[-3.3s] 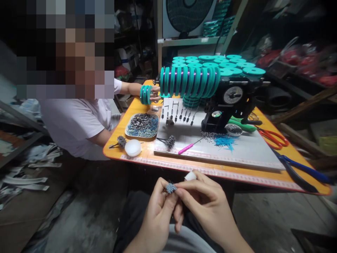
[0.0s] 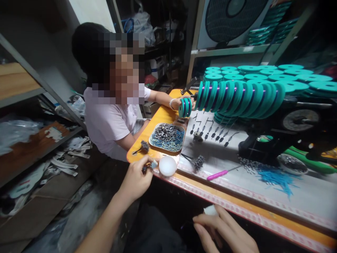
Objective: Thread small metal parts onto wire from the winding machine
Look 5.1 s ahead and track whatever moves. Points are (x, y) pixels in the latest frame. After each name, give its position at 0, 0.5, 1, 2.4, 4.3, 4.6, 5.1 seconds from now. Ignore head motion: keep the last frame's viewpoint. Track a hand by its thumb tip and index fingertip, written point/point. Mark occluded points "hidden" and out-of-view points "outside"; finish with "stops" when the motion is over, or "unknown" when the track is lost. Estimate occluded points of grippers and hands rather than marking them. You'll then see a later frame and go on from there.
bunch of small blue-gray parts on wires: (153, 165) (158, 156) (148, 170) (184, 223) outside outside outside
left hand: (148, 167)/(156, 165) (157, 156)/(166, 153) (154, 164)/(154, 163) (221, 236)/(210, 232) outside unknown

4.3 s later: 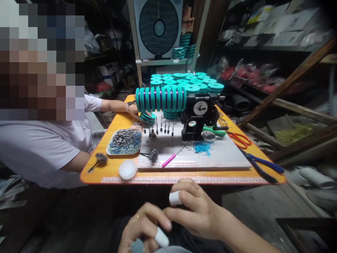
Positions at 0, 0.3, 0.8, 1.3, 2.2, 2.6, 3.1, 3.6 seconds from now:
bunch of small blue-gray parts on wires: (137, 246) (137, 245) (137, 243) (137, 242) (149, 208) (158, 203) (156, 205) (144, 200)
right hand: (170, 212)/(167, 216) (173, 167)/(173, 172) (183, 142)/(167, 141) (165, 221)/(159, 222) (176, 213)/(172, 217) (165, 206)/(161, 209) (165, 209)/(161, 215) (168, 209)/(166, 217)

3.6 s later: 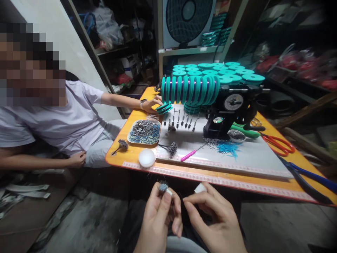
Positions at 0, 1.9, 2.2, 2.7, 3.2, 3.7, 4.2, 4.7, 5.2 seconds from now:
bunch of small blue-gray parts on wires: (163, 188) (126, 186) (170, 196) (175, 200) (166, 198) (171, 201) (161, 196) (163, 195) (178, 205)
left hand: (169, 190)/(173, 201) (142, 185)/(144, 196) (176, 200)/(177, 210) (181, 203)/(177, 214) (171, 199)/(168, 213) (177, 203)/(173, 215) (168, 197)/(165, 211) (166, 194)/(166, 202) (183, 204)/(178, 215)

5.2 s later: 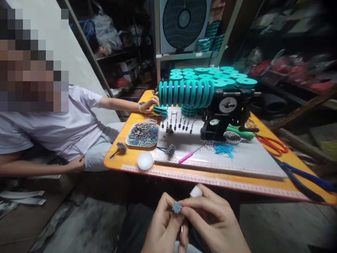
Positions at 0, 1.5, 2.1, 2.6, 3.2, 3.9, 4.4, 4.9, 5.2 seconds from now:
bunch of small blue-gray parts on wires: (177, 207) (166, 206) (165, 223) (165, 219) (164, 217) (172, 215) (94, 184) (139, 143) (180, 211)
left hand: (181, 206)/(177, 217) (169, 204)/(168, 218) (165, 219)/(170, 227) (165, 218)/(169, 227) (164, 216)/(168, 225) (171, 214)/(174, 225) (114, 180)/(115, 195) (146, 146)/(153, 145) (187, 206)/(190, 199)
right hand: (184, 205)/(178, 208) (187, 208)/(181, 210) (185, 212)/(181, 216) (186, 213)/(180, 216) (186, 214)/(181, 216) (186, 212)/(181, 210) (200, 209)/(205, 226) (191, 210)/(188, 210) (199, 202)/(195, 207)

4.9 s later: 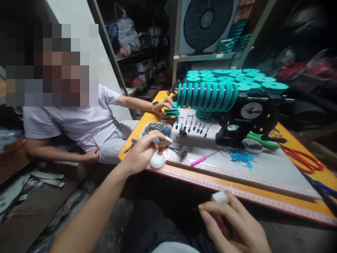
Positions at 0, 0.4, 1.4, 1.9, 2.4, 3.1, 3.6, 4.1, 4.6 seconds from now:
bunch of small blue-gray parts on wires: (156, 141) (193, 213) (168, 227) (159, 218) (153, 212) (171, 216) (174, 218) (174, 227) (178, 230)
left hand: (162, 144)/(169, 144) (200, 209)/(204, 203) (196, 243)/outside unknown
right hand: (205, 213)/(201, 213) (214, 207)/(209, 211) (211, 207)/(203, 210) (228, 128)/(221, 130) (185, 224)/(178, 221) (192, 210)/(190, 218) (202, 206)/(200, 206) (198, 222)/(192, 218) (197, 221)/(191, 212)

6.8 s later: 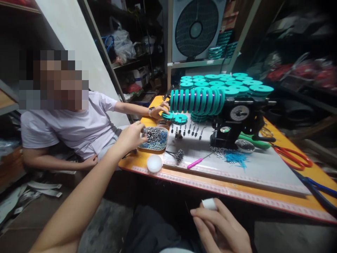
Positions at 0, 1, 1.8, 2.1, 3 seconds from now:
bunch of small blue-gray parts on wires: (142, 135) (171, 196) (166, 200) (164, 200) (164, 208)
small slim blue metal part: hidden (186, 208) (187, 214) (186, 212) (185, 216)
left hand: (148, 139)/(148, 137) (184, 205)/(185, 206) (185, 208)/(182, 210) (184, 207)/(179, 209) (187, 215)/(182, 215)

